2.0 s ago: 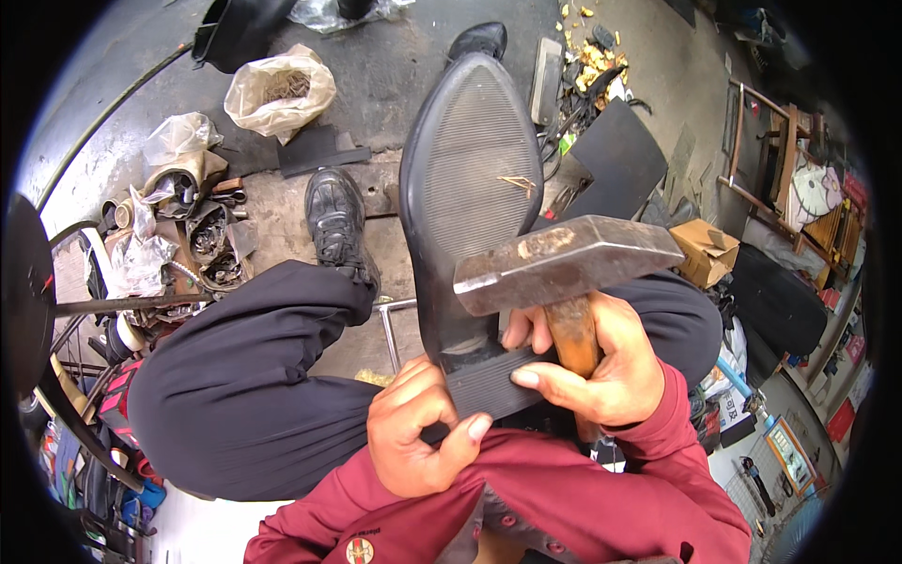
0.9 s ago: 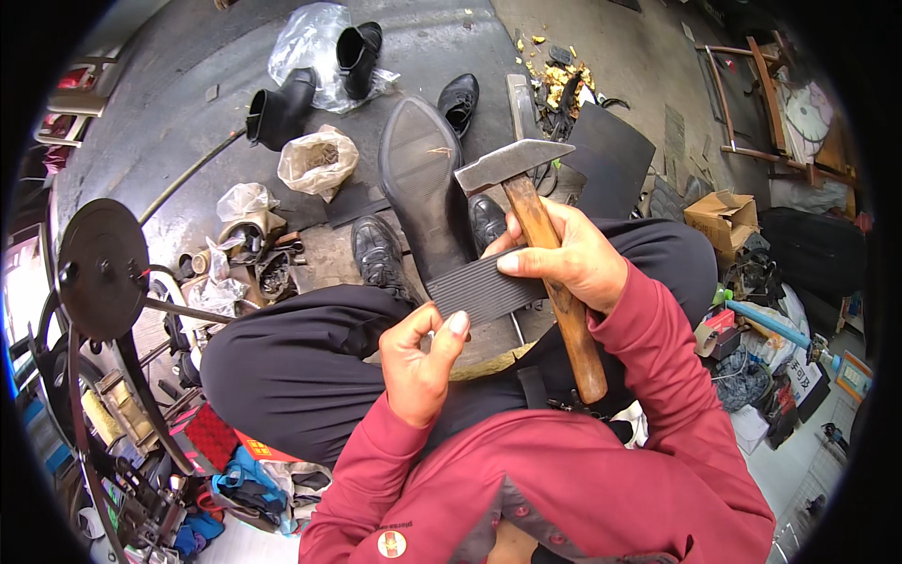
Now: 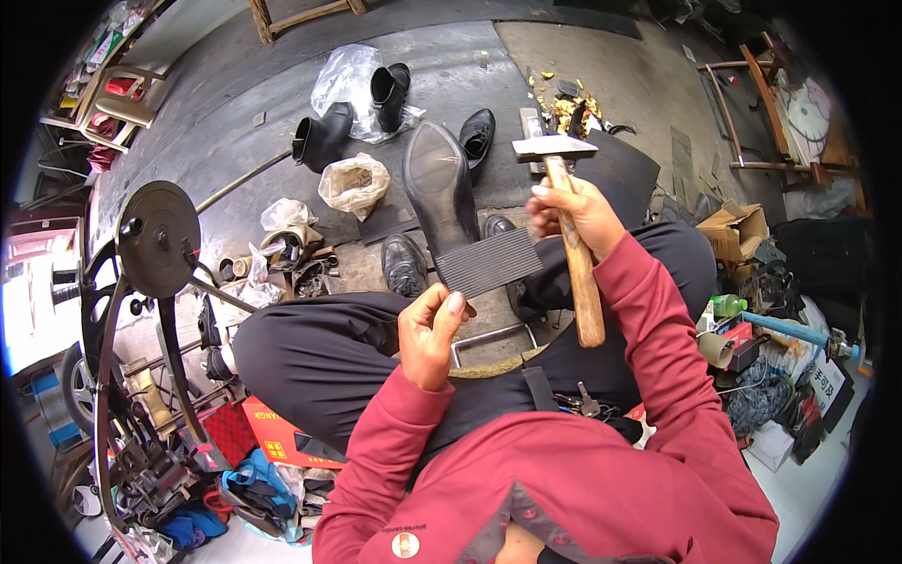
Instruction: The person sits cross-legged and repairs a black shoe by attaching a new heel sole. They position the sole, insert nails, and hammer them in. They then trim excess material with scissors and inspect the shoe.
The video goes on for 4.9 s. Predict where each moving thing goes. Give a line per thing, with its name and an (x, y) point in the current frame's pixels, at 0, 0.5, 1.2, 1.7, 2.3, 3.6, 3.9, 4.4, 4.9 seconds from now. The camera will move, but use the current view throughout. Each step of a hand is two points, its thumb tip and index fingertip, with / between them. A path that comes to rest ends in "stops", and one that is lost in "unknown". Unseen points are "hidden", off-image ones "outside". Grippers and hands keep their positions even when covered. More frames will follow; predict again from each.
wooden-handled hammer: (569, 226) (524, 216) hidden hidden hidden hidden hidden hidden hidden
black lace-up heeled shoe: (441, 195) (442, 194) (454, 193) (466, 162) (482, 220) (466, 310) (440, 316) (389, 323) (374, 327)
ribbed black rubber sole piece: (488, 262) (494, 265) (492, 251) (475, 126) (577, 165) (518, 261) (496, 270) (438, 239) (420, 229)
left hand: (458, 297)/(461, 318) (459, 315)/(445, 305) (442, 302)/(432, 287) (443, 307)/(434, 292) (427, 332)/(362, 258) (462, 343)/(421, 268) (449, 338)/(417, 230) (328, 274)/(392, 232) (326, 257)/(389, 234)
right hand: (539, 190)/(541, 190) (517, 219)/(519, 227) (484, 290)/(473, 235) (471, 130)/(470, 110) (571, 153)/(515, 117) (483, 233)/(444, 250) (486, 204)/(429, 255) (500, 185)/(433, 233) (460, 218)/(432, 204)

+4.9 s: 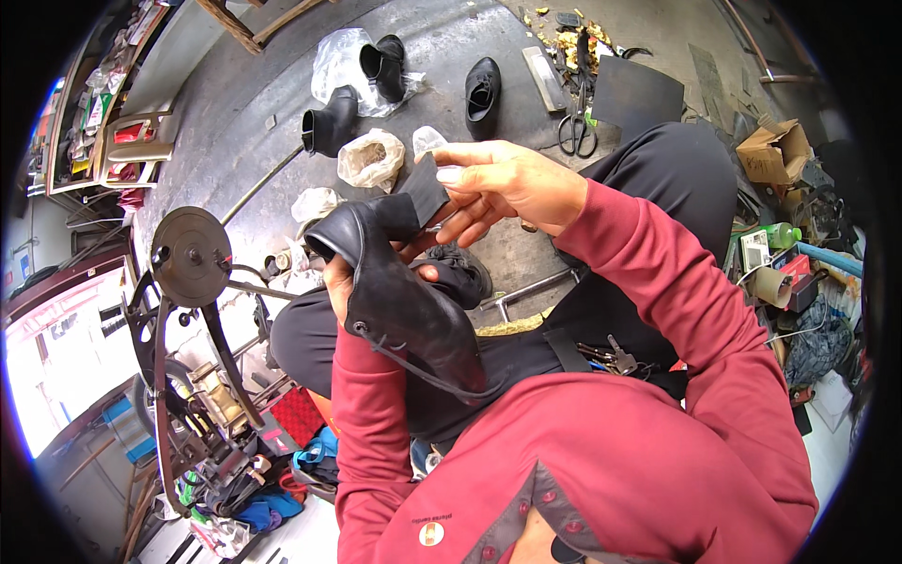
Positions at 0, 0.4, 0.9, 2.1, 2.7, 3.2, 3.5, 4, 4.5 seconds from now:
black lace-up heeled shoe: (399, 296) (402, 297) (416, 297) (479, 261) (461, 273) (428, 308) (434, 308) (427, 310) (358, 281)
ribbed black rubber sole piece: (423, 192) (428, 204) (444, 224) (456, 205) (452, 215) (443, 222) (448, 220) (430, 221) (336, 199)
left hand: (333, 239)/(391, 204) (344, 251)/(386, 194) (409, 253)/(373, 207) (483, 263)/(379, 198) (459, 262)/(385, 204) (370, 285)/(395, 219) (381, 283)/(397, 217) (375, 288)/(381, 226) (287, 270)/(298, 219)
right hand: (443, 174)/(426, 165) (446, 207)/(418, 182) (466, 254)/(432, 198) (478, 238)/(451, 181) (468, 245)/(433, 187) (468, 225)/(448, 211) (475, 221)/(451, 213) (501, 160)/(476, 165) (566, 132)/(564, 133)

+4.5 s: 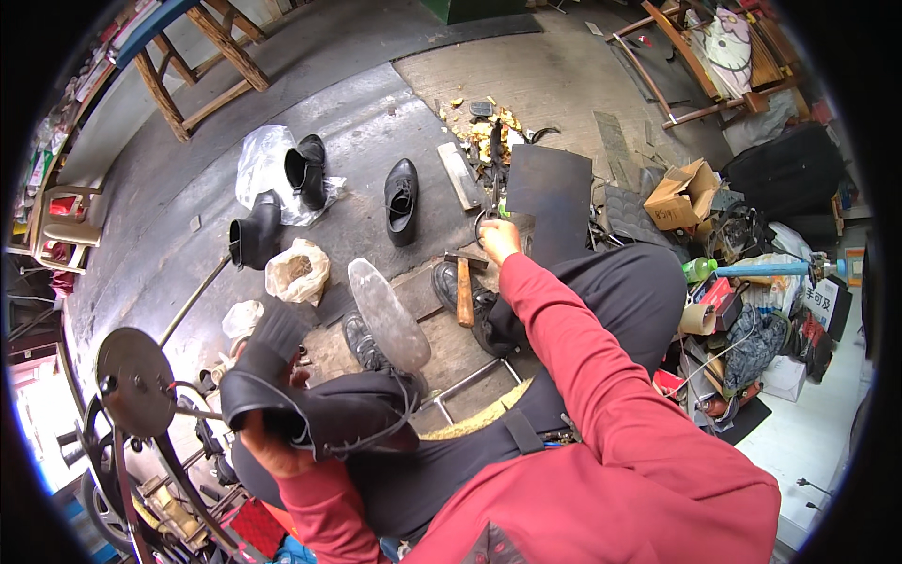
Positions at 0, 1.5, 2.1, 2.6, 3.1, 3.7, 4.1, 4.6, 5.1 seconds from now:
black lace-up heeled shoe: (313, 413) (331, 456) (331, 479) (370, 436) (417, 382) (462, 303) (458, 323) (412, 336) (422, 326)
ribbed black rubber sole piece: (279, 333) (299, 367) (413, 464) (454, 444) (494, 407) (461, 364) (448, 381) (437, 399) (430, 399)
large black scissors: (492, 209) (434, 374) (545, 348) (582, 373) (566, 363) (538, 367) (521, 386) (519, 394) (524, 400)
left hand: (245, 411)/(242, 351) (265, 467)/(244, 373) (346, 463)/(386, 391) (407, 420)/(451, 383) (460, 377)/(497, 332) (483, 328)/(490, 306) (455, 320)/(469, 283) (410, 341)/(385, 306) (428, 335)/(407, 317)
right hand: (482, 228)/(479, 227) (423, 405)/(434, 388) (555, 397)/(553, 369) (614, 427)/(604, 388) (582, 414)/(591, 378) (530, 386)/(553, 386) (513, 404)/(534, 407) (502, 410)/(520, 413) (521, 419)/(541, 423)

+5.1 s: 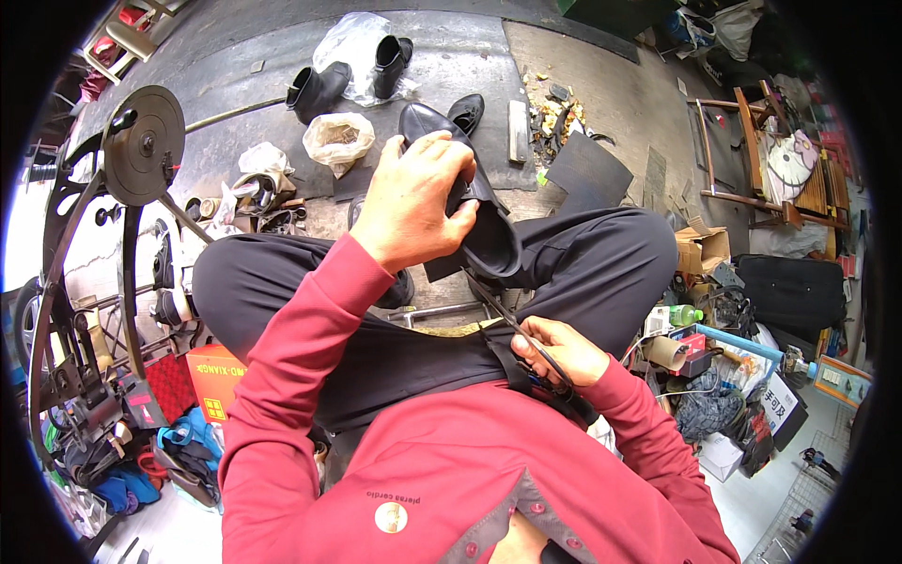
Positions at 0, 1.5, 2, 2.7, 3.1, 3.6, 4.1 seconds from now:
black lace-up heeled shoe: (472, 190) (435, 151) (443, 160) (437, 161) (434, 162) (424, 166) (406, 164)
ribbed black rubber sole piece: (444, 265) (433, 232) (437, 236) (425, 243) (423, 241) (417, 236) (403, 241)
large black scissors: (513, 324) (517, 175) (543, 188) (487, 333) (487, 332) (488, 331) (479, 329)
left hand: (471, 203)/(464, 175) (411, 229)/(419, 230) (431, 237)/(433, 233) (417, 240)/(418, 240) (413, 230)/(415, 231) (421, 223)/(410, 205) (404, 222)/(407, 212)
right hand: (511, 334)/(521, 355) (489, 177)/(476, 183) (523, 176)/(521, 188) (490, 344)/(496, 374) (483, 337)/(494, 369) (482, 336)/(493, 371) (471, 338)/(488, 372)

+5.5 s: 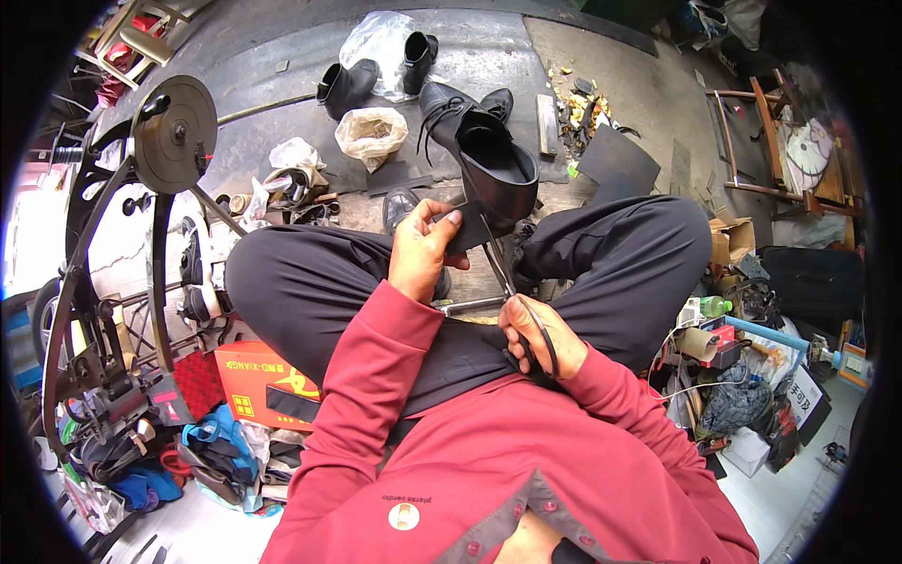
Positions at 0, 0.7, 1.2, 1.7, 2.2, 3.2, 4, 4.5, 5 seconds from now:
large black scissors: (510, 289) (500, 277) (498, 263) (496, 270) (495, 270) (506, 264) (499, 270) (497, 278) (494, 277)
left hand: (458, 213)/(458, 212) (459, 212)/(457, 211) (463, 217)/(460, 212) (456, 217)/(458, 216) (459, 224)/(468, 222) (468, 224)/(474, 224) (466, 230)/(472, 229) (465, 233)/(469, 238) (464, 237)/(467, 241)
right hand: (509, 295)/(503, 329) (498, 282)/(490, 312) (488, 270)/(491, 303) (476, 280)/(492, 304) (481, 276)/(476, 294) (495, 269)/(488, 297) (479, 276)/(479, 292) (478, 288)/(481, 302) (477, 282)/(480, 303)

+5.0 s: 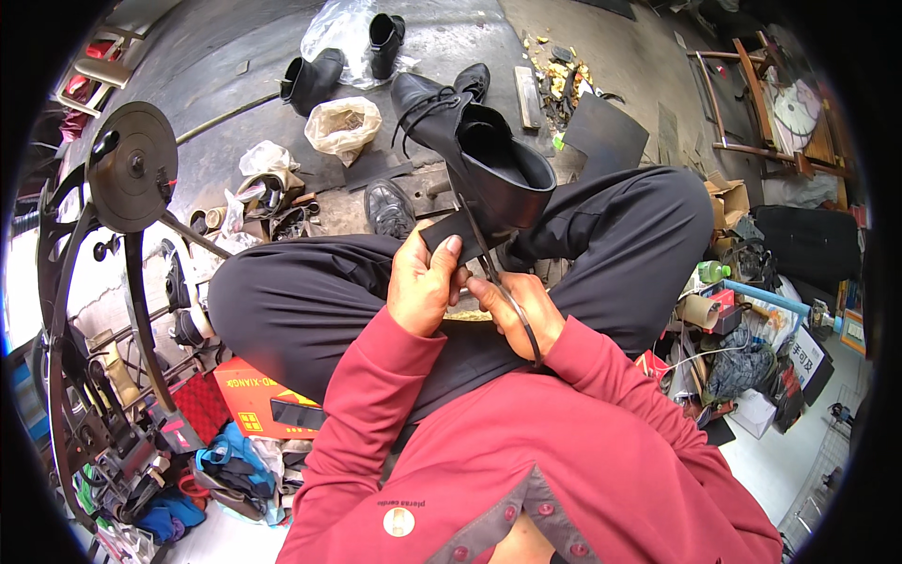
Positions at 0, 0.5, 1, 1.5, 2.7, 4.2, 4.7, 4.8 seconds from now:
ribbed black rubber sole piece: (451, 237) (455, 244) (454, 247) (452, 247) (451, 251) (462, 300) (476, 219) (473, 226)
large black scissors: (490, 272) (493, 274) (491, 271) (489, 269) (482, 263) (473, 278) (583, 331) (659, 294)
left hand: (455, 233)/(458, 236) (459, 241)/(463, 245) (460, 244)/(464, 252) (459, 243)/(463, 251) (456, 251)/(463, 254) (484, 290)/(475, 266) (490, 230)/(480, 223) (488, 239)/(479, 226)
right hand: (474, 281)/(478, 299) (476, 277)/(483, 305) (472, 278)/(474, 300) (471, 264)/(476, 303) (465, 265)/(463, 285) (449, 285)/(442, 273) (588, 368)/(585, 342) (667, 330)/(647, 318)

